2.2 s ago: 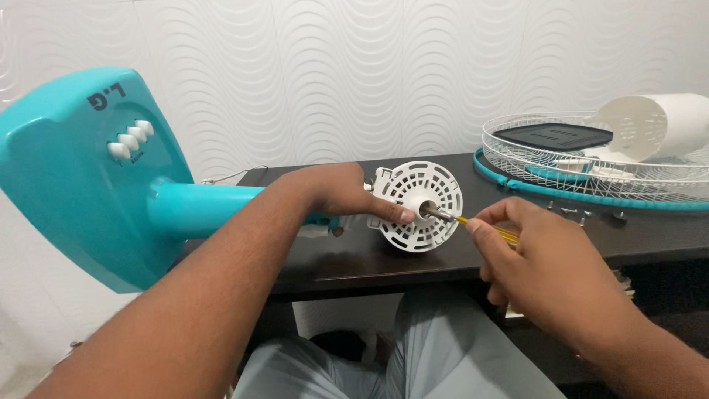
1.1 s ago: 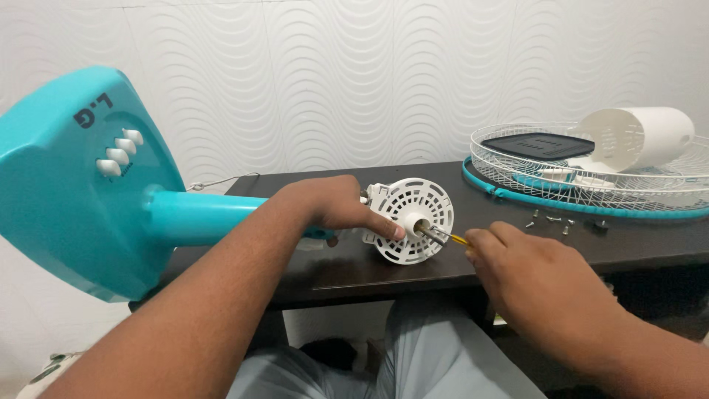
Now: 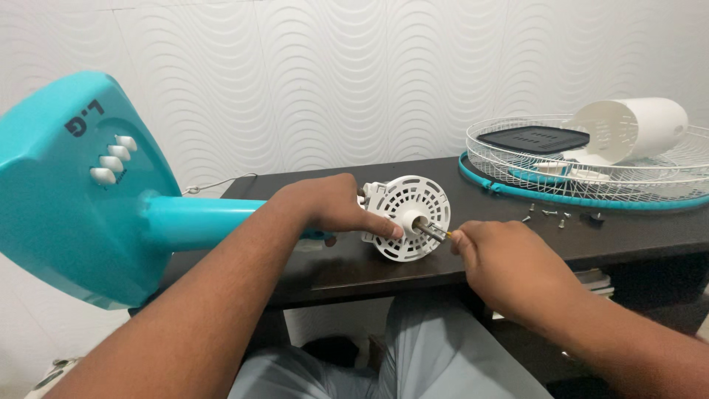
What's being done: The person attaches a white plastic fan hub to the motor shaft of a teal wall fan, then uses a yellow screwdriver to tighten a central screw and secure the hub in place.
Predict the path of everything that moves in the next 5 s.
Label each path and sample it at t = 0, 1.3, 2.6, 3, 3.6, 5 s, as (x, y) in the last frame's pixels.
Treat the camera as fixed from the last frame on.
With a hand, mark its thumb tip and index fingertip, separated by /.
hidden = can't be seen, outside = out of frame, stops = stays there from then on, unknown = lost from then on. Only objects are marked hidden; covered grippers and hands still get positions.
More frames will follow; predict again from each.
teal fan body: (127, 213) (150, 206) (156, 204) (158, 204) (156, 204) (152, 206)
white slotted plastic fan hub: (408, 218) (403, 208) (402, 200) stops
left hand: (399, 241)/(353, 225) (400, 176)/(361, 225) (344, 229)/(346, 208) (345, 233)/(344, 219) stops
right hand: (450, 235)/(455, 245) (451, 180)/(426, 181) (436, 188)/(444, 162) (376, 244)/(440, 154) (380, 242)/(425, 154) (381, 238)/(430, 152)

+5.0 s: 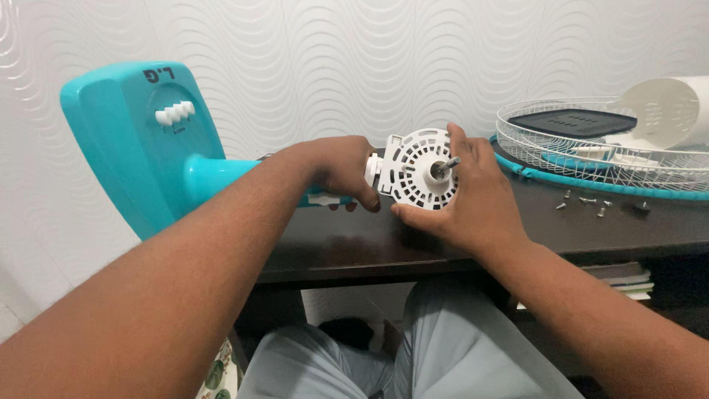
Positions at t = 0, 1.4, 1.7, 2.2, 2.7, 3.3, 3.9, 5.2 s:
small metal screw: hidden hidden (580, 198) (445, 136) (437, 148) stops
right hand: (403, 214)/(459, 126) (600, 215)/(624, 209) (584, 190)/(598, 192) (452, 141)/(448, 131) (448, 151)/(440, 142) (445, 152)/(439, 141) (445, 157)/(445, 146) (436, 144)/(439, 134)

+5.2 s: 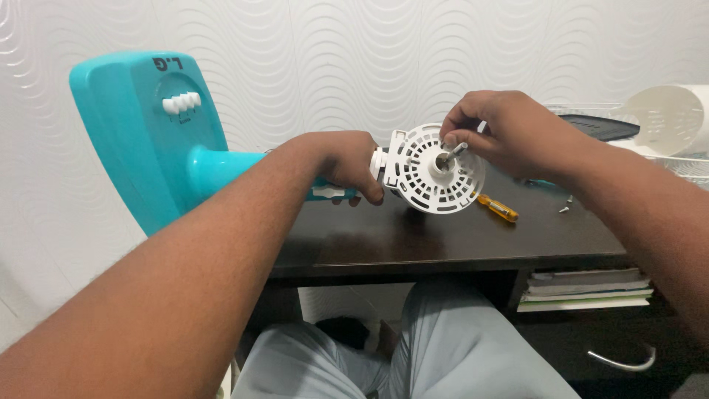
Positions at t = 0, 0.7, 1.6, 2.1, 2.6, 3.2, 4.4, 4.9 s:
right hand: (445, 141)/(447, 131) (444, 140)/(447, 138) (446, 135)/(438, 127) (444, 139)/(432, 128) (451, 144)/(448, 129) (443, 143)/(440, 140) (450, 145)/(451, 133) (448, 144)/(453, 134)

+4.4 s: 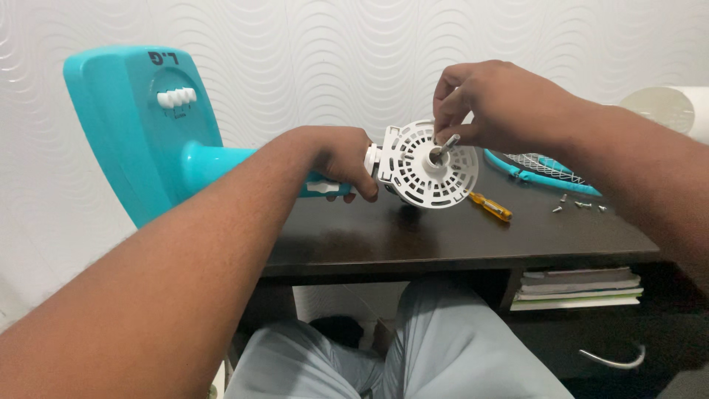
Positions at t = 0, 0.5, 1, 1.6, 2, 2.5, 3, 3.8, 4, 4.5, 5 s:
right hand: (445, 143)/(447, 131) (443, 142)/(448, 132) (440, 142)/(447, 132) (440, 141)/(444, 137) (452, 145)/(437, 133) (444, 154)/(448, 141) (446, 152)/(443, 147) (447, 156)/(443, 141) (448, 158)/(449, 141) (444, 142)/(447, 138) (440, 148)/(441, 141)

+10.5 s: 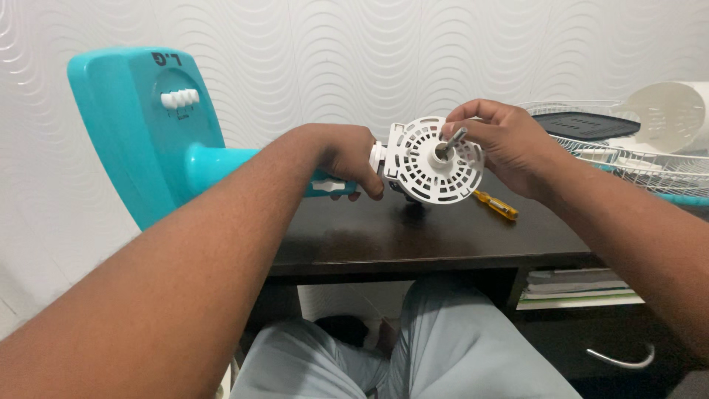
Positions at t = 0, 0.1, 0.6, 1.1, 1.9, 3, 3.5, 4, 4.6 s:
small metal screw: (442, 135) (442, 134) (442, 133) (452, 131) (468, 128) (451, 133) stops
right hand: (445, 129)/(445, 124) (447, 130)/(448, 123) (448, 136)/(442, 125) (453, 151)/(435, 142) (473, 131)/(478, 125) (468, 136)/(457, 134) (456, 146)/(456, 132) (468, 147)/(462, 131) (458, 133)/(453, 135)

